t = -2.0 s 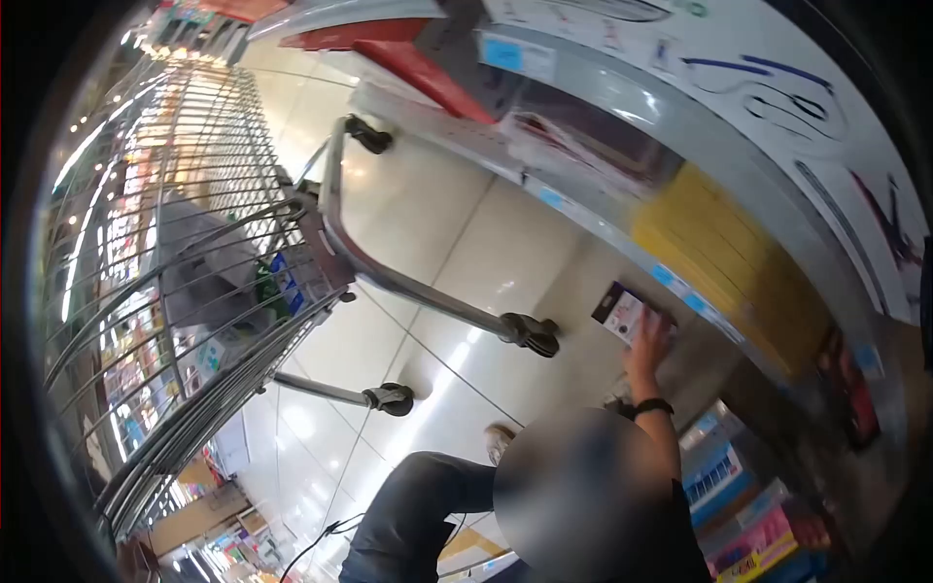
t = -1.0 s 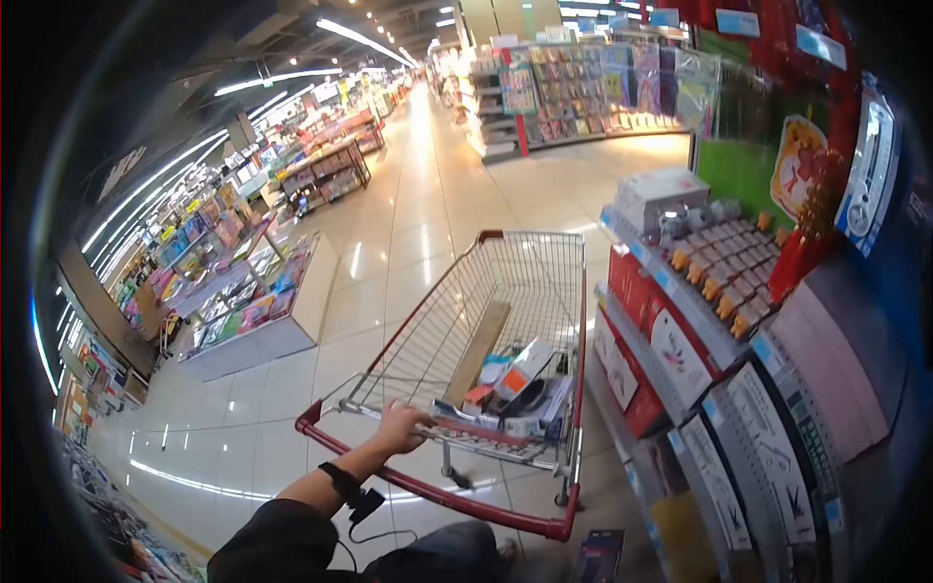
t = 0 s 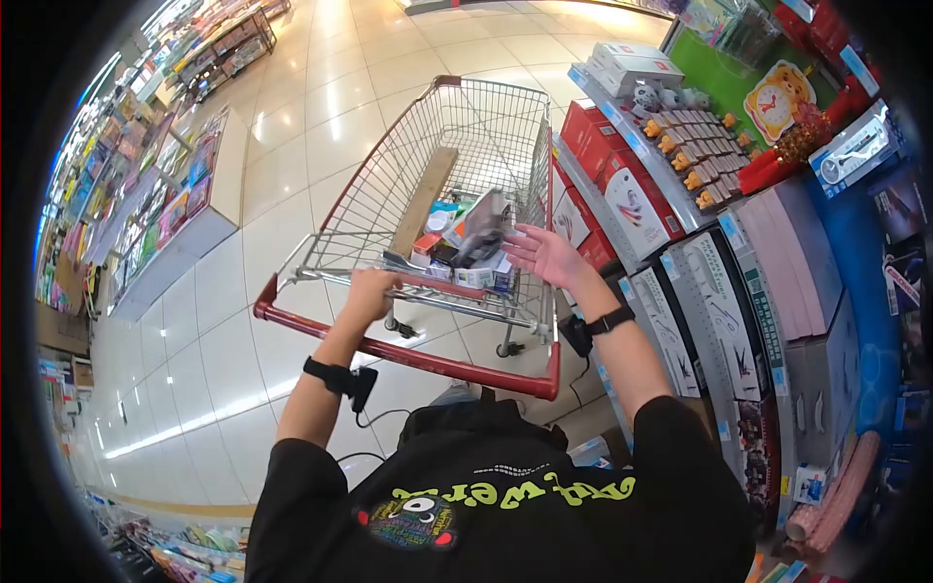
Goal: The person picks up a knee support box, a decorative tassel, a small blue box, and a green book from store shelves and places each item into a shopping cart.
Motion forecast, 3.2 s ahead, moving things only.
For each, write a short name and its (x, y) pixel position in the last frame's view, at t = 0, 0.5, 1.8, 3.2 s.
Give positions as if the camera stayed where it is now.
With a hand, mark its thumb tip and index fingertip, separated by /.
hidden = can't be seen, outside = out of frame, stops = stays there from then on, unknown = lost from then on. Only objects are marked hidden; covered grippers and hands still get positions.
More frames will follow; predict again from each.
wire shopping cart with red handle: (445, 219) (460, 209) (460, 209) (523, 230)
small dark blue box: (484, 233) (418, 222) stops
left hand: (383, 294)/(396, 290) (626, 335)/(627, 284) (703, 363)/(674, 377) (583, 320)/(556, 306)
right hand: (537, 223)/(516, 221) (711, 142)/(698, 132) (676, 211)/(683, 221) unknown

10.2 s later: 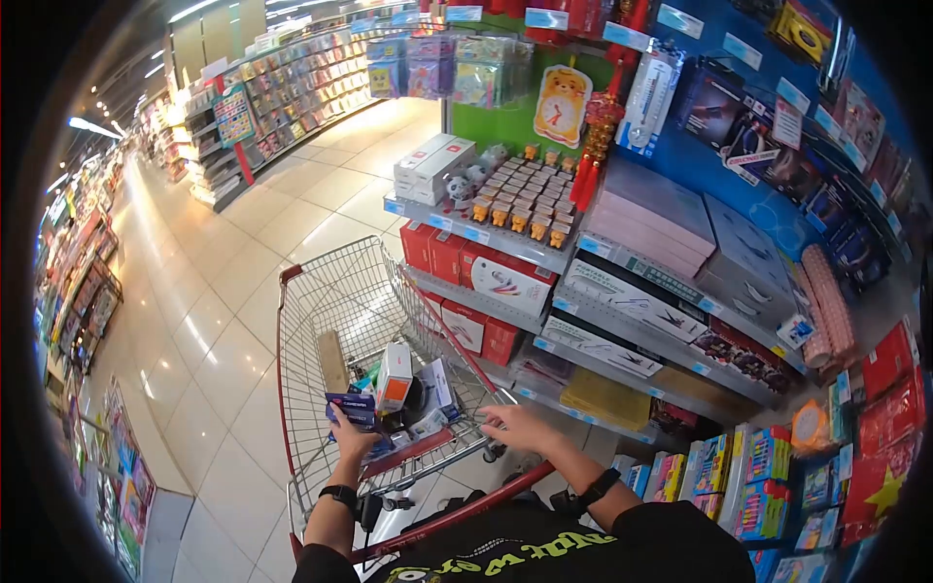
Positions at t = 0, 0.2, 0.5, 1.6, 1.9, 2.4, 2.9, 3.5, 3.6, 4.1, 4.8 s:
wire shopping cart with red handle: (372, 372) (370, 371) (370, 372) (370, 367) (359, 360) (355, 353) (350, 338) (345, 333) (344, 333) (338, 331) (334, 326)
large blue knee support box: (354, 412) (350, 413) (335, 377) stops
left hand: (379, 437)/(326, 405) (373, 436)/(341, 406) (315, 431)/(308, 422) (403, 452)/(406, 454) (401, 446)/(403, 446) (401, 423)/(402, 424) (385, 412)/(390, 409) (374, 402)/(378, 401) (372, 400)/(376, 398) (370, 396)/(372, 394) (365, 391)/(368, 388)
right hand: (486, 428)/(482, 412) (484, 428)/(480, 412) (495, 399)/(498, 383) (481, 409)/(475, 388) (477, 387)/(467, 373) (575, 198)/(585, 190) (618, 144)/(619, 146) (582, 144)/(591, 141) (579, 148)/(593, 144) (575, 146)/(584, 144) (587, 174)/(576, 176)

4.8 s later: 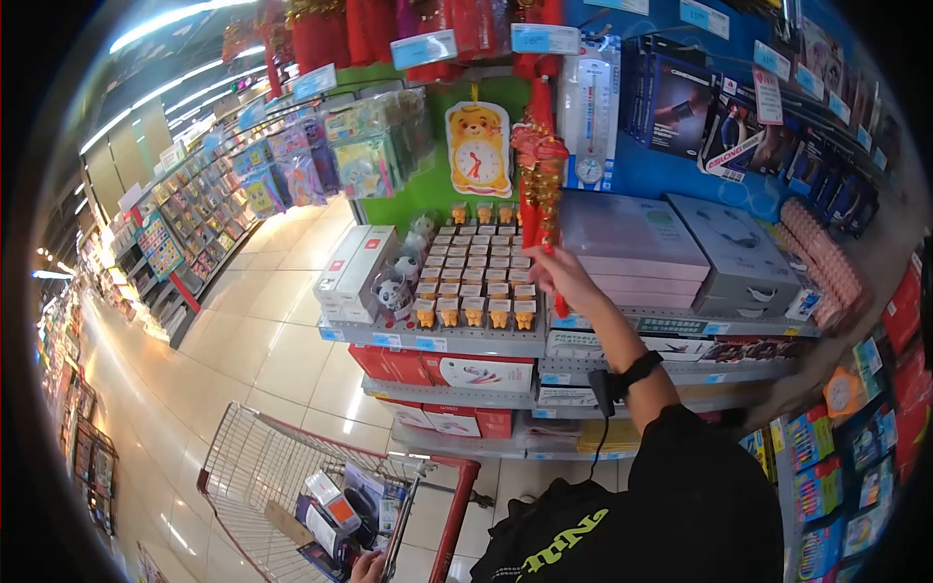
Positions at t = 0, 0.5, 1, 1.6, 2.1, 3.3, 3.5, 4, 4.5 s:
wire shopping cart with red handle: (318, 498) (312, 489) (295, 488) (272, 488) (262, 478) (245, 465) (244, 462) (237, 463) (236, 477)
gold-beaded hanging ornament: (545, 204) (548, 222) (555, 221) (557, 215) (557, 221) (550, 213) (562, 215) (556, 224) (557, 215)
left hand: (379, 563)/(381, 555) (359, 547)/(363, 539) (338, 531)/(343, 528) (316, 516)/(324, 514) (296, 503)/(305, 505) (278, 493)/(288, 503) stops
right hand: (540, 248)/(526, 253) (549, 261)/(538, 275) (557, 260)/(551, 257) (554, 268)/(552, 259) (550, 270)/(562, 257) (539, 269)/(557, 240) (545, 270)/(559, 240) (552, 280)/(583, 246) (545, 280)/(556, 249)

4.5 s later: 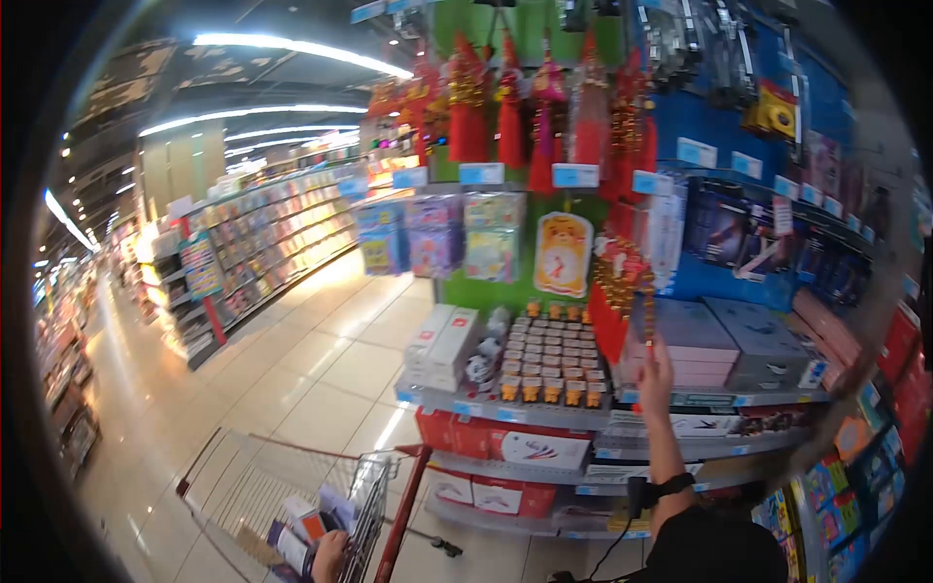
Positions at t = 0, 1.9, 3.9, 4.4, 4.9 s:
wire shopping cart with red handle: (292, 510) hidden hidden hidden (296, 461)
gold-beaded hanging ornament: (647, 309) (620, 294) stops
red decorative tassel with bells: (649, 134) hidden hidden hidden (480, 361)

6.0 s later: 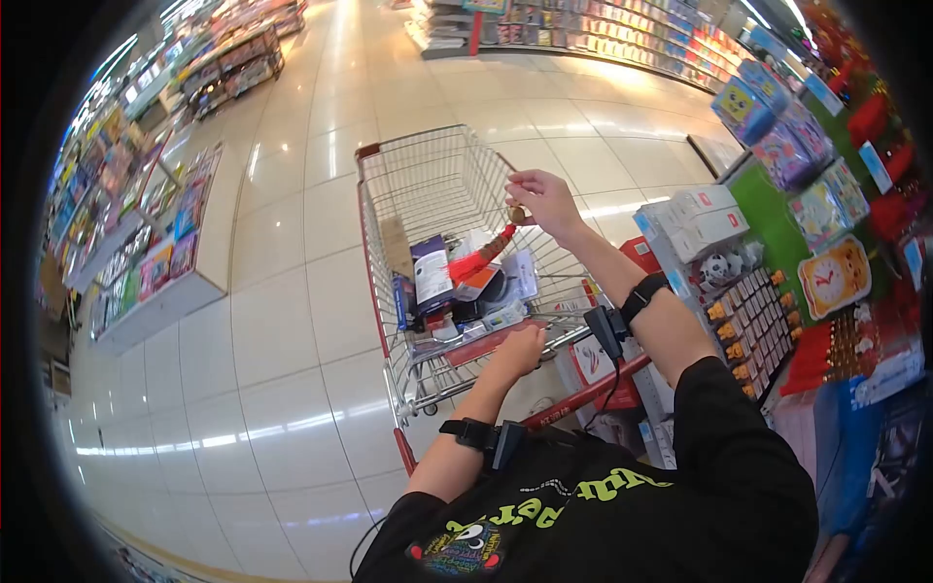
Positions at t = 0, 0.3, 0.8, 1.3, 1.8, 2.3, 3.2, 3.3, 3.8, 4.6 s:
wire shopping cart with red handle: (459, 262) (465, 286) (477, 298) (494, 300) (528, 318) (549, 292) (515, 280) (509, 270) (488, 235) (478, 157)
red decorative tassel with bells: (488, 251) (502, 272) (480, 336) (499, 333) stops
left hand: (543, 339)/(536, 340) (551, 367)/(541, 371) (549, 409)/(539, 413) (551, 405)/(542, 404) (550, 402)/(541, 398) (535, 403)/(538, 400) (509, 382)/(510, 380) (499, 374)/(502, 371) (460, 326)/(469, 329) (467, 260)/(473, 260)
right hand: (512, 189)/(511, 183) (492, 247)/(489, 242) (486, 327)/(483, 318) (524, 302)/(520, 292) (570, 333)/(569, 318) (574, 319)/(572, 299) (526, 300)/(522, 283) (521, 291)/(519, 275) (485, 258)/(488, 246) (465, 228)/(464, 220)

